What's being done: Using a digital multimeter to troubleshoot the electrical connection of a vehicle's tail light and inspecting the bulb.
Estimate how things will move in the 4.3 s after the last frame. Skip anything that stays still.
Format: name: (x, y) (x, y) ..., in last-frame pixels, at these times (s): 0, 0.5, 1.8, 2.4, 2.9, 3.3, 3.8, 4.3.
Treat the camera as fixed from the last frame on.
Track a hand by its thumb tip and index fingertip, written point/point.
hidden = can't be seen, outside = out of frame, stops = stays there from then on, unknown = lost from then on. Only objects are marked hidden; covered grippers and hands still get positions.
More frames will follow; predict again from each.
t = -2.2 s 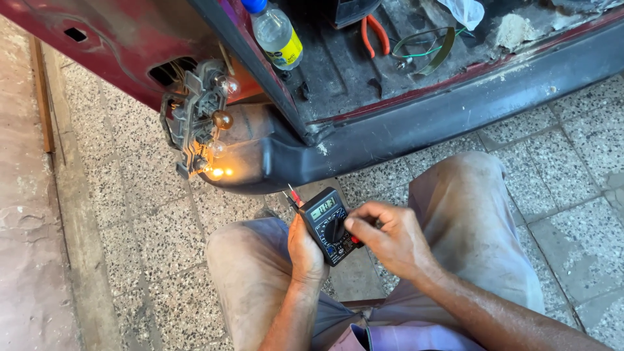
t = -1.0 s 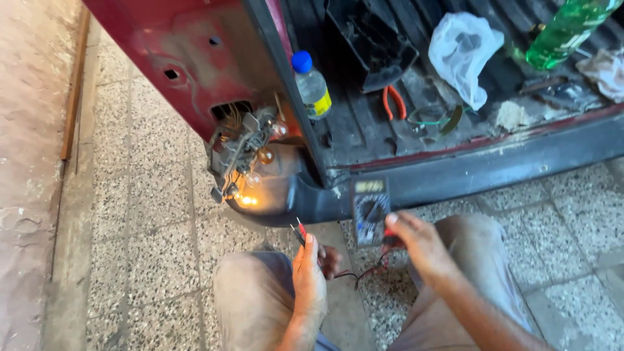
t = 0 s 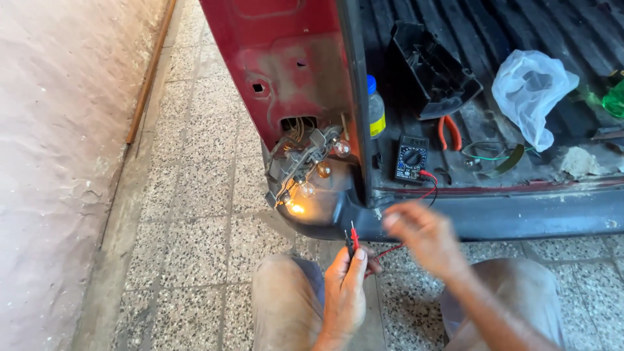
red test probe: (355, 241) (344, 233) (315, 206) (311, 205) (307, 205) (304, 201) stops
black test probe: (349, 246) (331, 247) (289, 213) (289, 209) stops
left hand: (361, 255)/(374, 255) (341, 257)/(349, 249) (290, 226)/(300, 236) (290, 221)/(300, 232) stops
right hand: (389, 225)/(387, 215) (349, 236)/(340, 238) (320, 214)/(316, 216) (318, 214)/(314, 212) (314, 212)/(310, 210) (310, 206)/(306, 207) stops

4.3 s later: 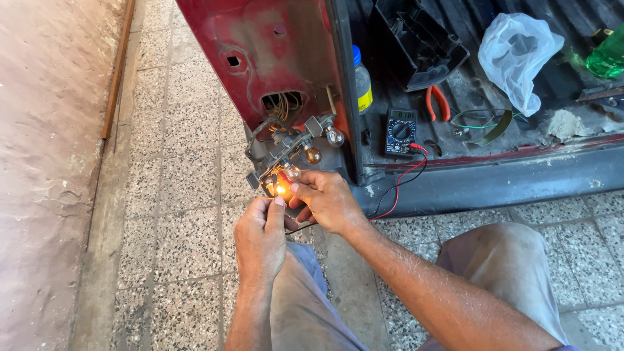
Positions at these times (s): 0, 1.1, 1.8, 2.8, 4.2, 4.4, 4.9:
red test probe: (289, 180) (292, 197) (301, 233) (213, 197) (245, 209) (252, 204) (239, 189)
black test probe: (274, 188) (279, 206) (288, 227) (210, 191) (242, 200) (248, 193) (239, 180)
gray tail light bulb holder with bulbs: (292, 151) (292, 151) (292, 151) (271, 146) (287, 134) (280, 138) (269, 136)
left hand: (277, 203)/(288, 212) (281, 221)/(291, 229) (296, 248)/(306, 242) (226, 185)/(245, 184) (260, 207)/(267, 187) (266, 203)/(270, 178) (254, 185)/(258, 163)
right hand: (296, 186)/(292, 187) (303, 203)/(300, 209) (307, 247)/(303, 248) (304, 159)/(307, 135) (330, 166)/(327, 146) (320, 166)/(316, 147) (306, 170)/(302, 161)

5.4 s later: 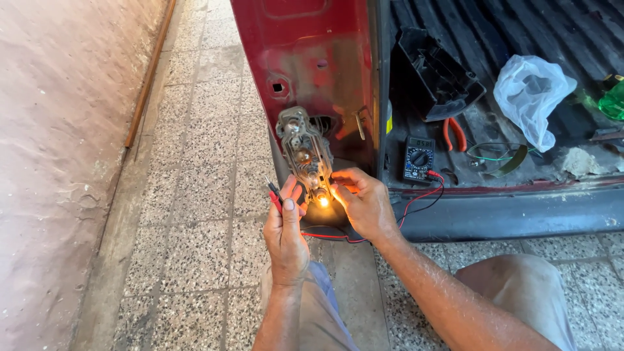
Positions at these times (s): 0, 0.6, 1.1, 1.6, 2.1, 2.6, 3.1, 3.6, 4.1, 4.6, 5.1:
red test probe: (276, 202) (267, 206) (293, 254) (303, 258) (306, 249) (331, 255) (345, 264) (341, 256) (296, 209) (296, 197) (301, 197)
black test probe: (276, 192) (266, 196) (294, 243) (345, 245) (377, 256) (385, 247) (359, 258) (364, 261) (370, 226) (377, 198) (344, 203)
left hand: (288, 199)/(288, 175) (280, 203)/(284, 181) (306, 257)/(324, 244) (315, 263)/(327, 248) (313, 268)/(311, 244) (337, 272)/(343, 267) (350, 281)/(353, 268) (349, 275)/(352, 262) (298, 226)/(297, 218) (291, 206)/(295, 214) (294, 206)/(297, 218)
right hand: (335, 187)/(331, 177) (343, 191)/(341, 181) (331, 269)/(336, 256) (354, 269)/(346, 258) (374, 265)/(373, 246) (383, 271)/(378, 261) (367, 287)/(368, 275) (373, 289)/(369, 253) (389, 242)/(363, 217) (373, 201)/(373, 194) (346, 205)/(354, 205)

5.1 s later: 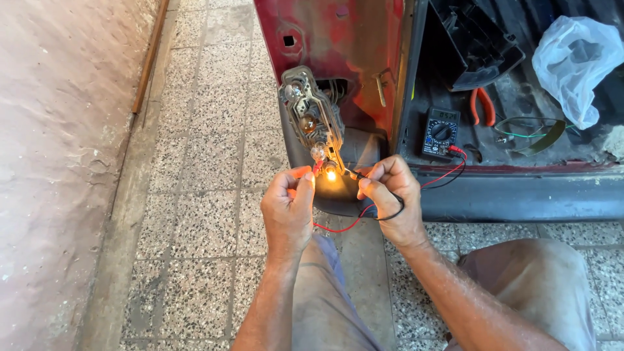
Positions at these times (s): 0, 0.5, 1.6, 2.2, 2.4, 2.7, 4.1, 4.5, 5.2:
red test probe: (316, 170) (315, 169) (316, 171) (313, 173) (314, 173) (314, 176) (325, 235) (336, 254) (338, 254)
black test probe: (362, 177) (359, 177) (354, 178) (356, 175) (355, 173) (355, 174) (375, 242) (376, 245) (343, 253)
left hand: (308, 179)/(311, 192) (308, 179)/(310, 191) (311, 179)/(310, 190) (306, 186)/(307, 178) (308, 183)/(311, 180) (306, 185)/(308, 182) (321, 250)/(325, 261) (345, 264)/(340, 262) (341, 268)/(341, 267)
right hand: (364, 180)/(373, 180) (360, 179)/(367, 178) (352, 176)/(357, 176) (357, 180)/(360, 176) (356, 179)/(359, 177) (359, 181)/(359, 179) (376, 246)/(371, 228) (387, 267)/(374, 244) (438, 207)/(444, 189)

